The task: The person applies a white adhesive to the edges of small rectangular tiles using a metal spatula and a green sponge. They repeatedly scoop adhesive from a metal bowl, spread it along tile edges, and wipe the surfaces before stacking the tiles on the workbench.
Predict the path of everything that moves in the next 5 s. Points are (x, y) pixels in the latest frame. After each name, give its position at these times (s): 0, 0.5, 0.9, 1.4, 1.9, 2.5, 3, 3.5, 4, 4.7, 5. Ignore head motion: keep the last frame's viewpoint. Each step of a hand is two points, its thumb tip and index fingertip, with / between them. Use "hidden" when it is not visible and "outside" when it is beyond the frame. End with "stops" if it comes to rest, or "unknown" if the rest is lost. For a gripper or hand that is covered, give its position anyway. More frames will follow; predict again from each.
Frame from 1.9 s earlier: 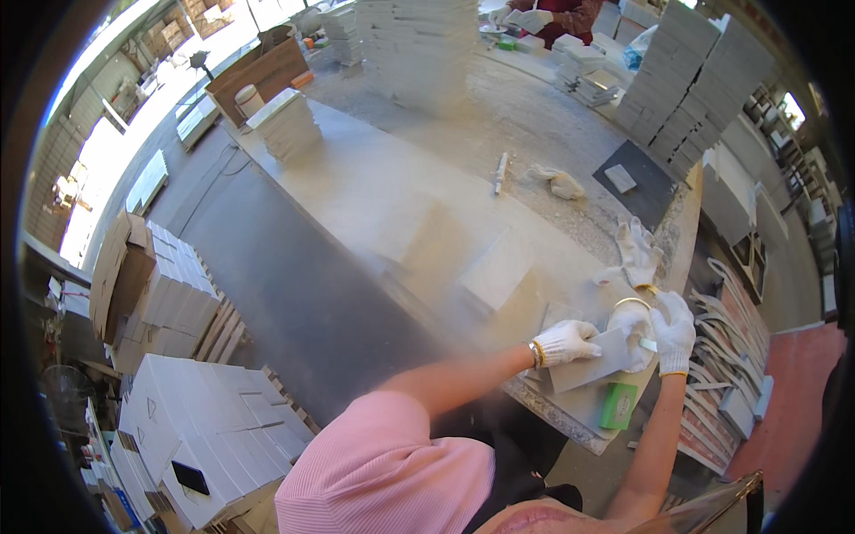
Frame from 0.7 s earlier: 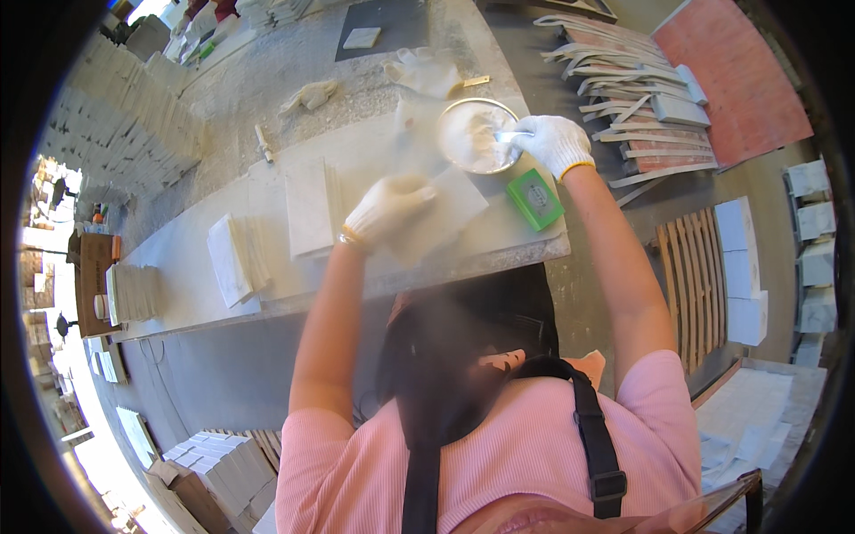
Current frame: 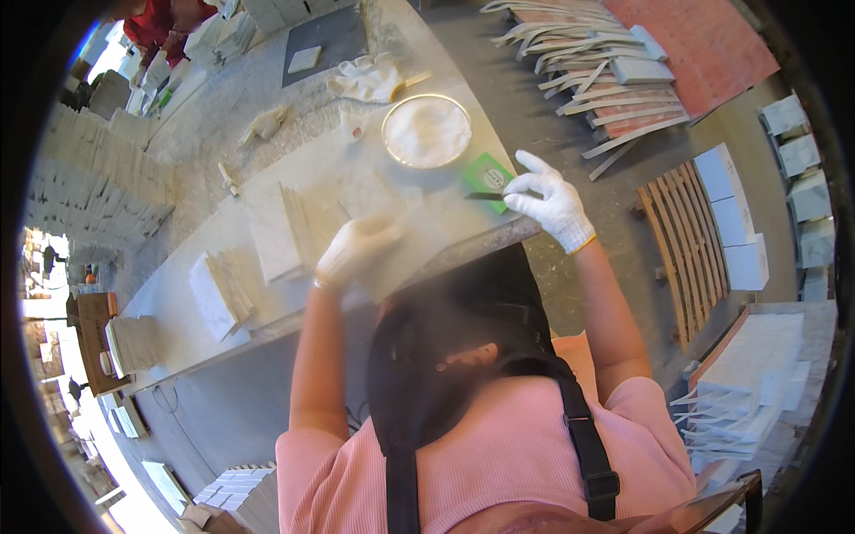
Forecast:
white rectangular marble tile: (405, 250) (348, 294) (351, 311) (472, 218) (494, 202) (497, 203) (498, 201) (498, 202) (499, 201) (516, 207) (517, 208)
flat metal spatula blade: (486, 196) (397, 202) (317, 212) (571, 171) (532, 187) (521, 196) (521, 184) (520, 186) (518, 221) (521, 203) (522, 195)
green sponge block: (490, 180) (471, 189) (328, 203) (331, 230) stops
left hand: (397, 234)/(395, 231) (336, 278)/(338, 269) (337, 297)/(340, 288) (481, 201)/(476, 195) (502, 206)/(504, 172) (502, 227)/(493, 181) (505, 226)/(496, 181) (503, 226)/(496, 182) (502, 224)/(493, 182) (522, 236)/(518, 188) (516, 232)/(513, 185)
right hand: (510, 203)/(509, 191) (472, 228)/(472, 220) (347, 211)/(346, 195) (581, 190)/(576, 185) (550, 200)/(546, 186) (541, 209)/(536, 196) (541, 195)/(536, 182) (541, 198)/(535, 187) (538, 226)/(531, 216) (540, 202)/(531, 188) (535, 198)/(524, 182)

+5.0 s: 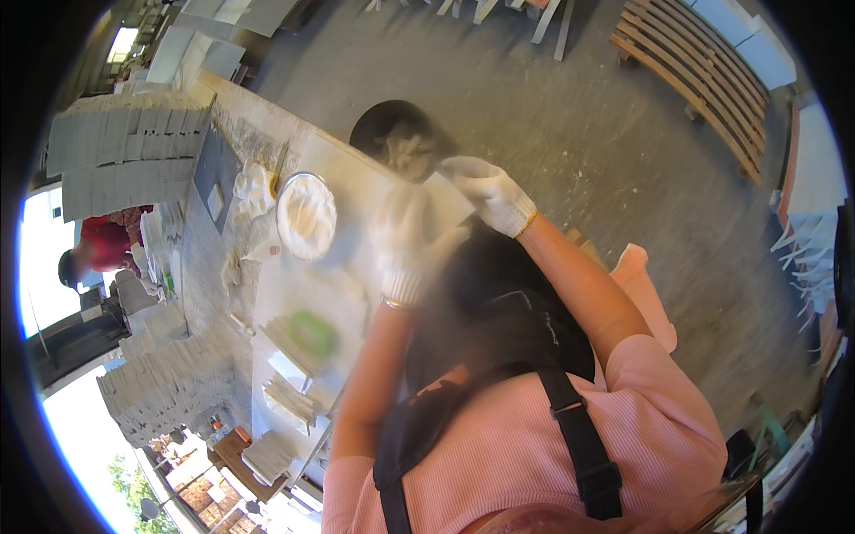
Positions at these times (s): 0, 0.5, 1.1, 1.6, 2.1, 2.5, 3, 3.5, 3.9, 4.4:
white rectangular marble tile: (438, 210) (436, 211) (436, 211) (435, 211) (434, 209) (434, 209) (435, 205) (463, 203) (458, 178) (449, 201)
flat metal spatula blade: (439, 189) (433, 174) (449, 188) (447, 187) (443, 178) (487, 209) (481, 175) (316, 217) stops
green sponge block: (311, 334) (311, 334) (311, 334) (311, 334) (311, 334) (311, 334) (311, 334) (311, 334) (311, 334) (294, 332)
left hand: (456, 232)/(418, 192) (458, 232)/(420, 194) (454, 233)/(417, 196) (456, 231)/(418, 195) (453, 231)/(415, 191) (458, 231)/(417, 190) (463, 226)/(426, 185) (482, 218)/(448, 185) (486, 205)/(453, 168) (479, 218)/(437, 175)
right hand: (457, 178)/(441, 164) (452, 179)/(434, 167) (468, 197)/(449, 186) (467, 192)/(450, 182) (462, 183)/(446, 171) (498, 211)/(488, 200) (502, 178)/(493, 147) (328, 199)/(317, 195) (307, 319)/(286, 294) (316, 338)/(286, 317)

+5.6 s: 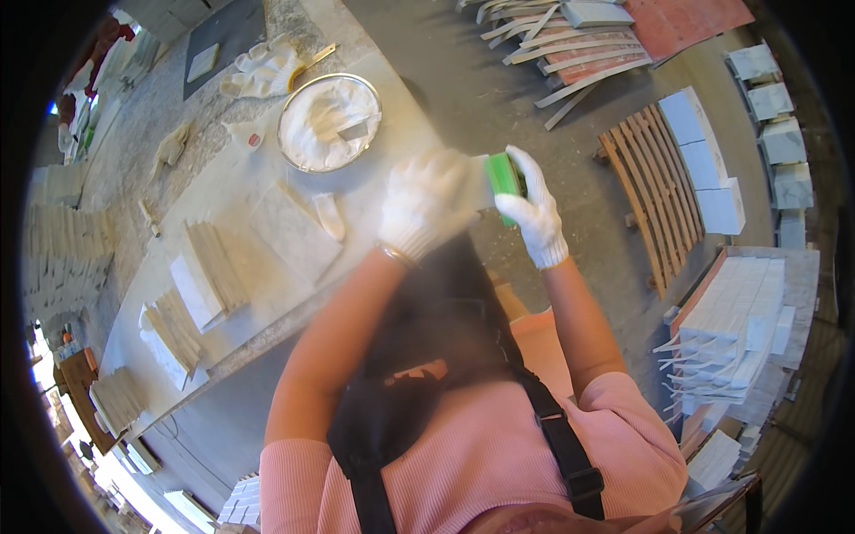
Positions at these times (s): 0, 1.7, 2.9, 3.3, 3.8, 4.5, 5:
white rectangular marble tile: (460, 191) (455, 189) (460, 187) (460, 187) (459, 186) (442, 225) (421, 264)
green sponge block: (505, 184) (509, 196) (505, 170) (500, 157) (509, 168) (541, 207) (482, 198)
left hand: (471, 211)/(464, 166) (469, 215)/(463, 164) (468, 213)/(463, 163) (467, 210)/(463, 164) (469, 213)/(462, 165) (425, 197)/(470, 189) (360, 226)/(455, 216)
right hand: (501, 200)/(510, 151) (498, 202)/(508, 155) (497, 183)/(505, 141) (494, 169)/(501, 130) (513, 159)/(510, 137) (547, 205)/(540, 162) (482, 196)/(493, 147)

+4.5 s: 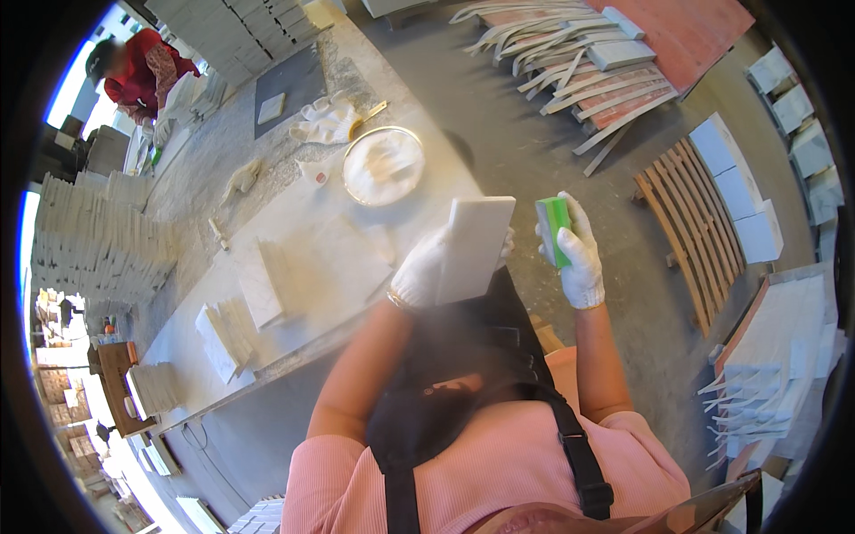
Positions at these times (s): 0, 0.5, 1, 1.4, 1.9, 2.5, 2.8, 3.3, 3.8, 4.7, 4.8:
white rectangular marble tile: (473, 248) (456, 281) (397, 299) (405, 302) (457, 268) (451, 259) (421, 280) (494, 230) (490, 234) stops
flat metal spatula blade: (403, 172) (403, 172) (403, 172) (404, 172) (497, 160) (540, 217) (536, 209) (528, 222) (534, 201) (510, 204) (511, 208)
green sponge block: (554, 230) (500, 224) (426, 205) (411, 217) stops
left hand: (457, 223)/(497, 220) (406, 246)/(486, 243) (370, 283)/(416, 271) (401, 293)/(409, 285) (467, 268)/(460, 260) (464, 255)/(458, 249) (430, 275)/(422, 267) (502, 232)/(495, 215) (495, 262)/(485, 208) stops
right hand: (565, 232)/(561, 197) (509, 227)/(518, 187) (444, 215)/(457, 180) (410, 177)/(418, 155) (525, 169)/(522, 153) (551, 222)/(544, 219) (545, 218)/(538, 214) (539, 230)/(533, 228) (548, 211)/(544, 209) (529, 217)/(521, 201) (530, 221)/(523, 204)

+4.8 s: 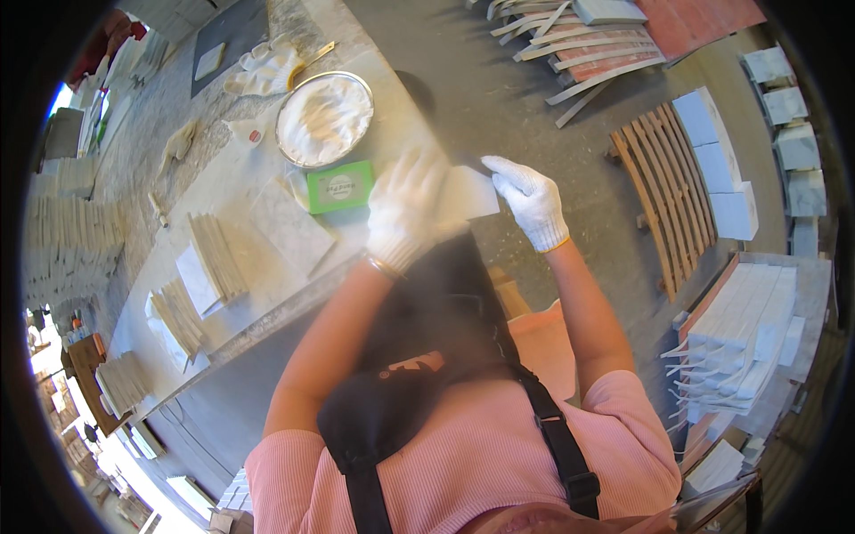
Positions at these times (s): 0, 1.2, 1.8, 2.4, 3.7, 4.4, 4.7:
flat metal spatula blade: (476, 166) (481, 174) (476, 164) (475, 162) (467, 191) (453, 203) (508, 144)
right hand: (497, 181)/(489, 161) (501, 196)/(493, 173) (498, 180)/(488, 160) (500, 175)/(486, 158) (504, 204)/(493, 196) (491, 206)/(481, 202) (524, 167)/(516, 165)

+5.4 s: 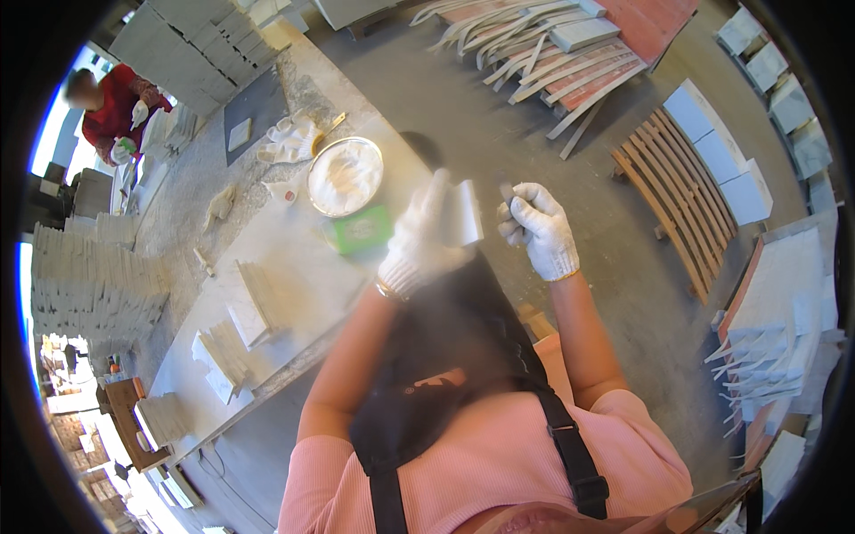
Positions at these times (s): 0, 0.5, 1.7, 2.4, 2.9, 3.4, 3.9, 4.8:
white rectangular marble tile: (457, 218) (436, 226) (430, 266) (440, 303) (406, 313) (376, 321) (387, 325) (339, 347)
flat metal spatula blade: (508, 194) (428, 202) (508, 196) (430, 221) (401, 168) (365, 177) stops
left hand: (470, 242)/(443, 175) (465, 241)/(440, 185) (401, 241)/(453, 219) (426, 323)/(461, 266) (383, 318)/(431, 265) (353, 315)/(394, 279) (376, 313)/(390, 285) (327, 334)/(334, 316)
right hand: (513, 198)/(507, 194) (462, 206)/(446, 192) (525, 209)/(525, 186) (445, 224)/(440, 219) (425, 167)/(424, 156) (370, 181)/(370, 166) (379, 274)/(371, 259) (366, 224)/(370, 216)

